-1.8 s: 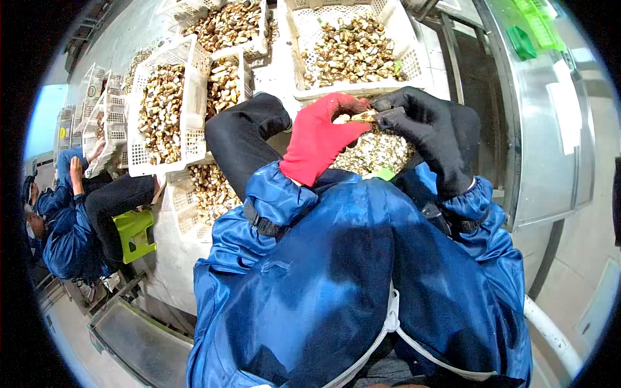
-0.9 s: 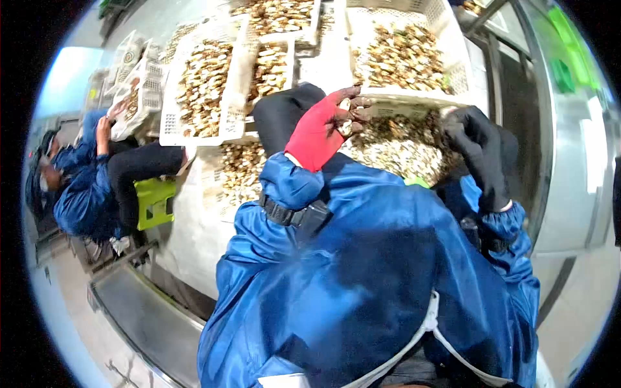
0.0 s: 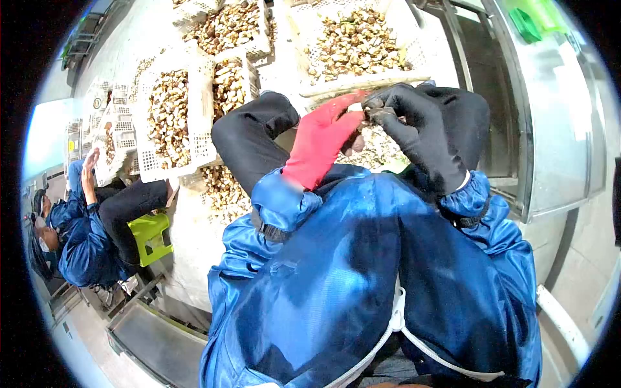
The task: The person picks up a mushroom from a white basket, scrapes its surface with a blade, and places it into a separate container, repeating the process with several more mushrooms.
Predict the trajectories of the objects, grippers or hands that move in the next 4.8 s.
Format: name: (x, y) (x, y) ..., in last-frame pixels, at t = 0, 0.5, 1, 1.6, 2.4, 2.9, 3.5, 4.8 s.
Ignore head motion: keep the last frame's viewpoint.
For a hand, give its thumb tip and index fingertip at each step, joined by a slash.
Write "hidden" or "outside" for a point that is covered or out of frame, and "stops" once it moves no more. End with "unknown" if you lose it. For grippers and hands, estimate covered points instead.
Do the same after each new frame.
small metal scraping blade: (378, 110) (380, 106) (382, 103) (390, 101) (384, 107) (391, 99) (392, 101) (383, 103)
pale-stemmed mushroom: (354, 109) (363, 114) (360, 105) (366, 112) (361, 108) (361, 110) (365, 110) hidden
left hand: (357, 112)/(364, 102) (361, 121)/(362, 106) (361, 114)/(359, 102) (364, 121)/(358, 99) (361, 116)/(358, 102) (360, 121)/(355, 98) (357, 113)/(359, 102) (283, 130)/(293, 98)
right hand: (376, 111)/(376, 106) (377, 106)/(372, 102) (383, 110)/(383, 94) (386, 102)/(385, 99) (384, 107)/(383, 101) (393, 100)/(392, 99) (386, 106)/(384, 103) (379, 103)/(386, 107)

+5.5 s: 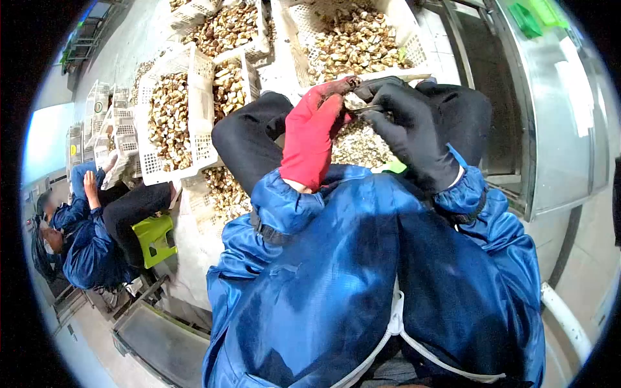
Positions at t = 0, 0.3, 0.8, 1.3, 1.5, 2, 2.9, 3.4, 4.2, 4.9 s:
small metal scraping blade: (367, 109) (369, 111) (381, 87) (375, 91) (372, 100) (374, 104) (385, 102) (382, 104) (377, 106) (388, 95)
left hand: (340, 100)/(343, 86) (343, 109)/(339, 97) (347, 107)/(337, 90) (342, 110)/(332, 92) (353, 108)/(340, 80) (347, 108)/(344, 90) (354, 112)/(353, 91) (354, 110)/(343, 80) (359, 112)/(347, 77) (354, 119)/(344, 79)
right hand: (368, 115)/(371, 103) (372, 115)/(374, 108) (380, 94)/(373, 83) (380, 89)/(373, 85) (374, 103)/(379, 99) (374, 107)/(378, 106) (386, 102)/(387, 100) (380, 105)/(380, 104) (373, 110)/(386, 112) (390, 92)/(396, 95)

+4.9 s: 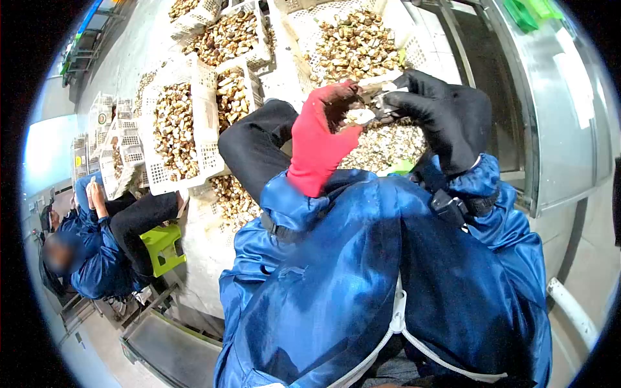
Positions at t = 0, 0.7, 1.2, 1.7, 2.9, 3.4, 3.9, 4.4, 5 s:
small metal scraping blade: (388, 99) (400, 104) hidden hidden (430, 60) (395, 94) hidden hidden (391, 114)
small whitish mushroom: (359, 116) (323, 109) hidden hidden hidden hidden hidden hidden hidden
thick-stemmed brown mushroom: hidden hidden hidden hidden (380, 28) (371, 103) (365, 112) (356, 115) (358, 109)
brown and white mushroom: hidden hidden hidden hidden (363, 45) (360, 69) (355, 101) (349, 138) (341, 111)
left hand: (356, 125)/(343, 85) (316, 108)/(325, 99) (291, 59)/(294, 56) (364, 50)/(347, 46) (374, 25)/(386, 29) (379, 110)/(378, 96) (359, 110)/(371, 105) (342, 102)/(363, 113) (356, 136)/(356, 82)
right hand: (390, 96)/(396, 98) (400, 113)/(396, 99) (422, 92)/(423, 87) (434, 91)/(430, 84) (428, 59)/(426, 58) (396, 97)/(402, 99) (392, 155)/(390, 148) (426, 114)/(435, 116) (390, 117)/(390, 112)

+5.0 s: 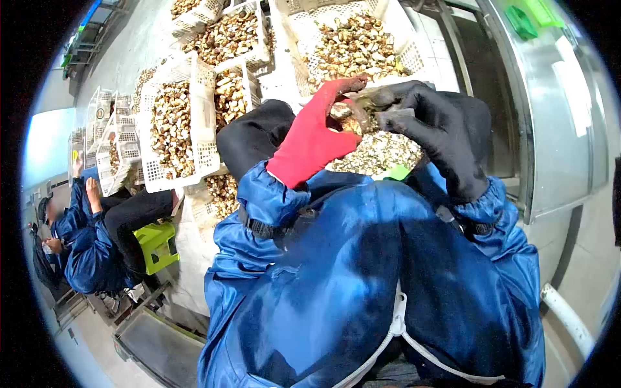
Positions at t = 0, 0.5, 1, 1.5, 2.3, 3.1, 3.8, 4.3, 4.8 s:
small metal scraping blade: (393, 116) (407, 105) (419, 97) (401, 111) (404, 121) (410, 96) (417, 102) (404, 113) (394, 114)
thick-stemmed brown mushroom: (357, 111) (395, 101) (374, 107) (374, 118) (382, 119) (373, 112) (371, 123) hidden hidden
brown and white mushroom: (339, 112) hidden hidden hidden hidden hidden hidden (221, 112) (345, 115)
stubby tan mushroom: hidden hidden hidden hidden hidden hidden hidden (233, 125) (334, 133)
left hand: (355, 139)/(356, 82) (362, 118)/(374, 116) (361, 113)/(370, 108) (366, 131)/(370, 112) (367, 121)/(376, 108) (373, 122)/(365, 100) (359, 127)/(364, 115) (196, 101)/(227, 88) (334, 111)/(355, 97)
right hand: (392, 120)/(392, 114) (407, 107)/(405, 98) (417, 99)/(425, 103) (403, 110)/(402, 110) (406, 120)/(407, 115) (412, 93)/(415, 97) (416, 107)/(419, 95) (408, 112)/(407, 101) (393, 113)/(389, 108)

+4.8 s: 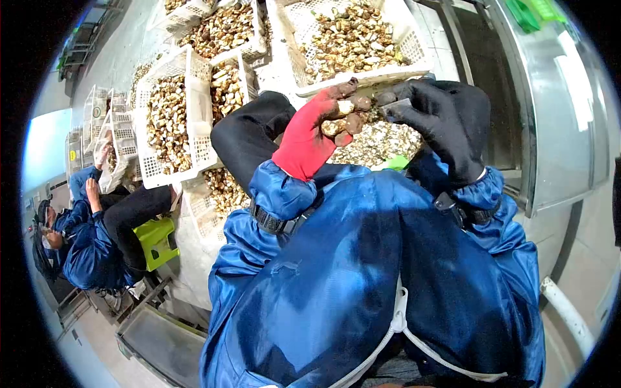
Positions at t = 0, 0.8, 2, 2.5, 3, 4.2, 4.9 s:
small metal scraping blade: (395, 108) (393, 97) (385, 110) (396, 95) (424, 94) hidden hidden
brown and white mushroom: (343, 108) (364, 97) (369, 105) (366, 108) (240, 75) hidden hidden
left hand: (332, 104)/(354, 90) (358, 103)/(365, 80) (357, 106)/(368, 102) (368, 123)/(359, 96) (228, 93)/(241, 80) (370, 86)/(370, 86) (341, 70)/(349, 73)
right hand: (394, 106)/(389, 101) (389, 99)/(388, 91) (388, 110)/(386, 100) (393, 96)/(390, 94) (425, 92)/(422, 84) (430, 65)/(432, 67) (416, 86)/(421, 88)

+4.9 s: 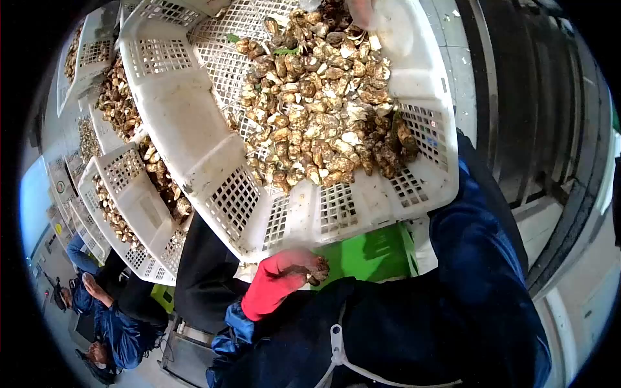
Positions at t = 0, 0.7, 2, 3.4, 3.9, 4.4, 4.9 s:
left hand: (303, 283)/(316, 268) outside/(328, 380) outside outside outside outside outside
right hand: (419, 110)/(426, 111) outside outside outside outside outside outside

